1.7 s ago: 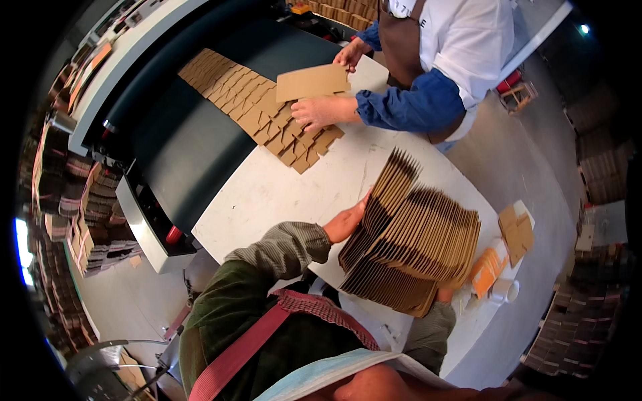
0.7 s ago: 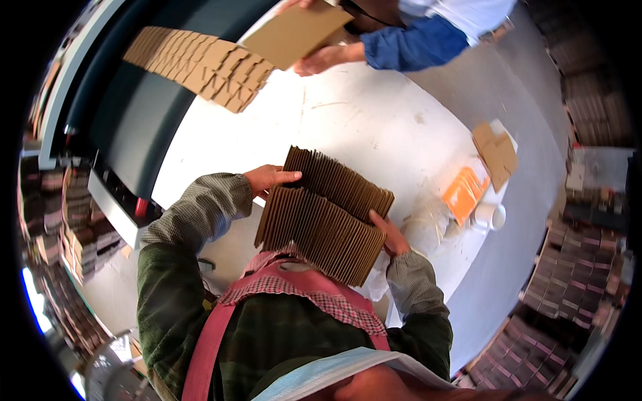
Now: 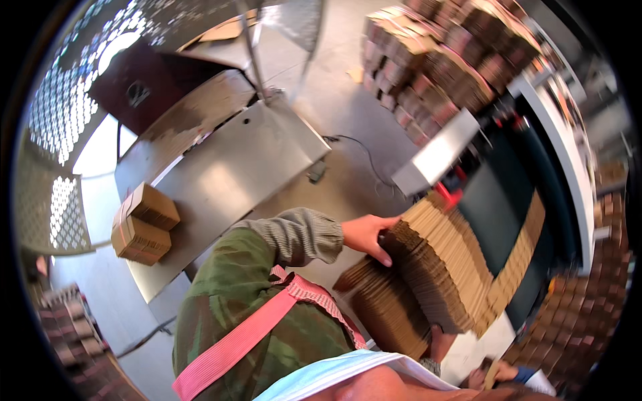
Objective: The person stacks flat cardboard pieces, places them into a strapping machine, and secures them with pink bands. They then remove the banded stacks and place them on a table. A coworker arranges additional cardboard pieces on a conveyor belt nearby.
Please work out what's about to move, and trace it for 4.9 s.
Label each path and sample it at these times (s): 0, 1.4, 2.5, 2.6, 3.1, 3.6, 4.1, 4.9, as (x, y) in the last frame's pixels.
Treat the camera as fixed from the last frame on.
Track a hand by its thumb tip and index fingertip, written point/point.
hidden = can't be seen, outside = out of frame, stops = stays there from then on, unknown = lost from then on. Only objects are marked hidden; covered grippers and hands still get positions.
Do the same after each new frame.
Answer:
stack of flat cardboard blanks: (421, 276) (218, 164) (201, 177) (205, 179) (227, 183) (223, 183) (212, 169) (216, 175)
left hand: (389, 265)/(406, 233) (216, 167)/(195, 140) (252, 99)/(245, 105) (258, 101)/(250, 106) (258, 96)/(246, 92) (256, 103)/(244, 98) (228, 95)/(220, 87) (183, 188)/(185, 183)
right hand: (432, 324)/(444, 312) (249, 187)/(250, 190) (244, 150)/(252, 129) (251, 150)/(257, 130) (268, 156)/(272, 141) (264, 161)/(269, 139) (253, 143)/(257, 128) (253, 143)/(251, 153)

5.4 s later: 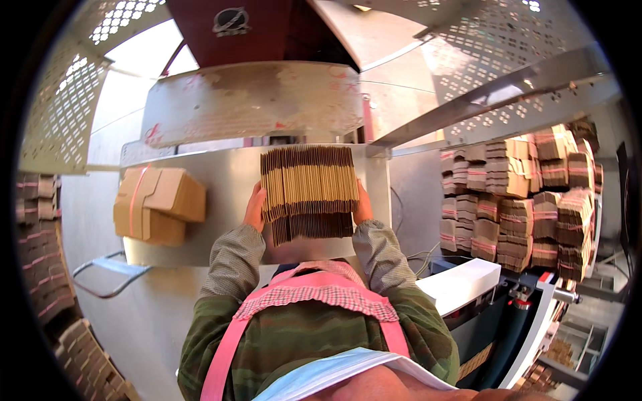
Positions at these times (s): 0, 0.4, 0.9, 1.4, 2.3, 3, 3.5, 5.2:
stack of flat cardboard blanks: (309, 190) (336, 158) (331, 157) (337, 134) (338, 132) (339, 133) (341, 135) (283, 202)
left hand: (262, 188)/(269, 179) (297, 155)/(300, 148) (313, 180)/(300, 170) (323, 162)/(306, 143) (323, 159)/(313, 146) (324, 159)/(315, 148) (325, 159)/(316, 148) (133, 216)/(135, 211)
right hand: (359, 182)/(349, 175) (381, 163)/(376, 161) (351, 186)/(371, 175) (356, 165)/(369, 161) (356, 163)/(370, 160) (355, 165)/(367, 162) (356, 169)/(365, 162) (312, 199)/(319, 186)

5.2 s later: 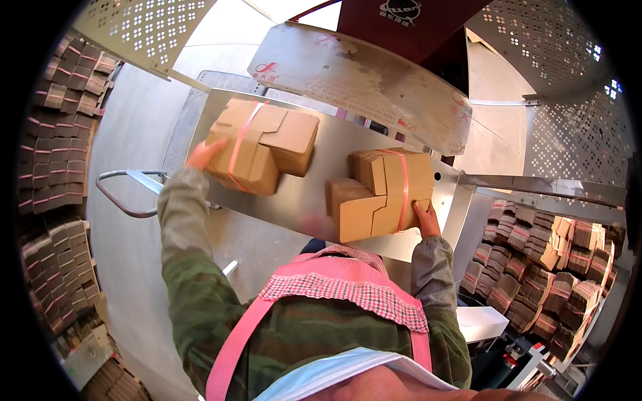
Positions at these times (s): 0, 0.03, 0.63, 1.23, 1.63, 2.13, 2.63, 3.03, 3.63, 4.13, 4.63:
stack of flat cardboard blanks: (383, 193) (383, 193) (383, 161) (449, 155) (471, 152) (465, 154) (462, 150) (464, 154) stops
pink-banded cardboard bundle: (259, 143) (261, 146) (305, 145) (396, 116) (388, 116) (401, 118) stops
left hand: (223, 142)/(222, 137) (226, 149)/(227, 143) (277, 167)/(274, 155) (387, 114)/(376, 108) (385, 125)/(372, 121) (394, 127)/(380, 120) (390, 128)/(376, 120) (388, 128)/(375, 120) (384, 124)/(371, 119) (385, 125)/(372, 121) (386, 130)/(371, 122)
right hand: (415, 202)/(419, 193) (415, 201)/(419, 192) (412, 170)/(424, 171) (466, 191)/(465, 191) (461, 175)/(471, 163) (446, 163)/(452, 150) (442, 166)/(449, 153) (442, 166)/(450, 152) (440, 167)/(449, 152) (440, 167)/(450, 153) (449, 176)/(460, 163)

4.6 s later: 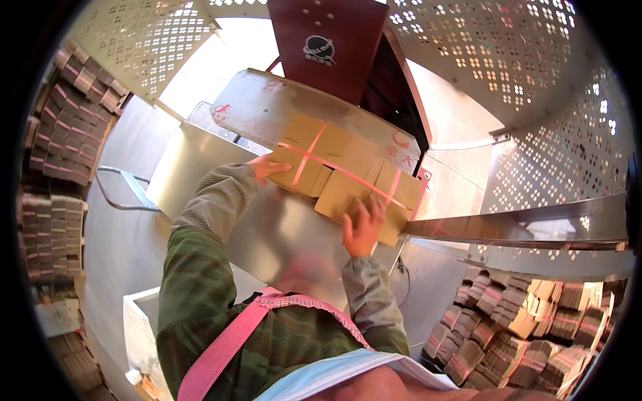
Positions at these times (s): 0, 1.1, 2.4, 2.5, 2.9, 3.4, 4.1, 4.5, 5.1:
stack of flat cardboard blanks: (369, 196) (220, 154) hidden hidden hidden hidden hidden hidden hidden
pink-banded cardboard bundle: (307, 156) (157, 196) (134, 215) hidden hidden hidden hidden hidden hidden
left hand: (288, 167)/(285, 161) (164, 223)/(164, 223) (219, 377)/(226, 378) (219, 388)/(226, 390) outside outside outside stops
right hand: (347, 217)/(360, 203) (236, 150)/(251, 148) (145, 235)/(134, 218) (157, 264)/(144, 251) (190, 362)/(181, 361) (192, 386)/(189, 388) (201, 384)/(195, 387) (204, 376)/(191, 381) (206, 375)/(193, 378)

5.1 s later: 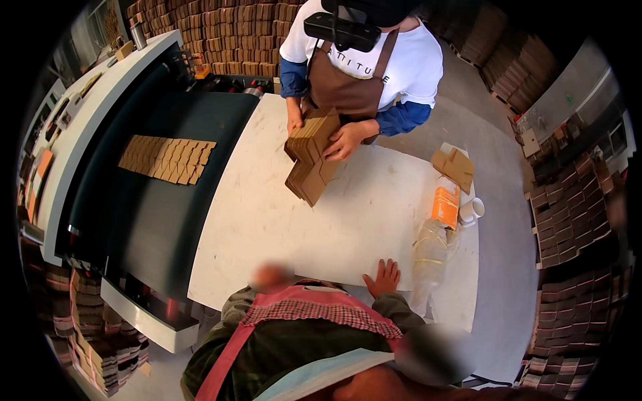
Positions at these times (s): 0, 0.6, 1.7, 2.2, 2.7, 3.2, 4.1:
left hand: (287, 273)/(278, 264) (290, 281)/(280, 268) (286, 269)/(286, 267) (293, 280)/(284, 267) (296, 273)/(293, 264) (285, 275)/(283, 268) (280, 274)/(277, 267)
right hand: (365, 277)/(383, 261) (366, 278)/(384, 261) (369, 266)/(385, 253) (371, 275)/(388, 260) (371, 276)/(388, 260) (370, 276)/(387, 261) (362, 279)/(367, 282)

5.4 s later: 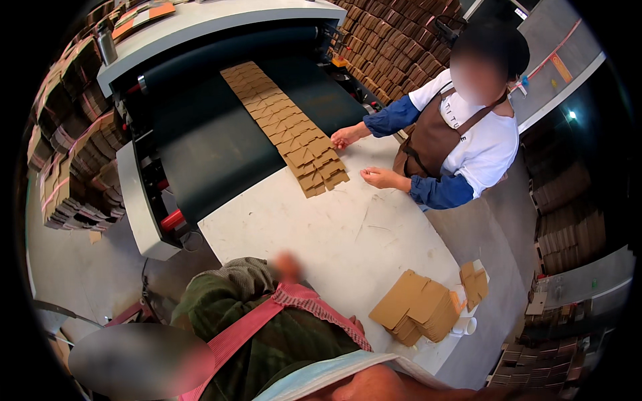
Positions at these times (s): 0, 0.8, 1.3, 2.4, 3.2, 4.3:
left hand: (296, 255)/(291, 249) (293, 281)/(295, 265) (293, 280)/(294, 264) (289, 257)/(284, 250) (294, 278)/(292, 266) (291, 280)/(292, 265)

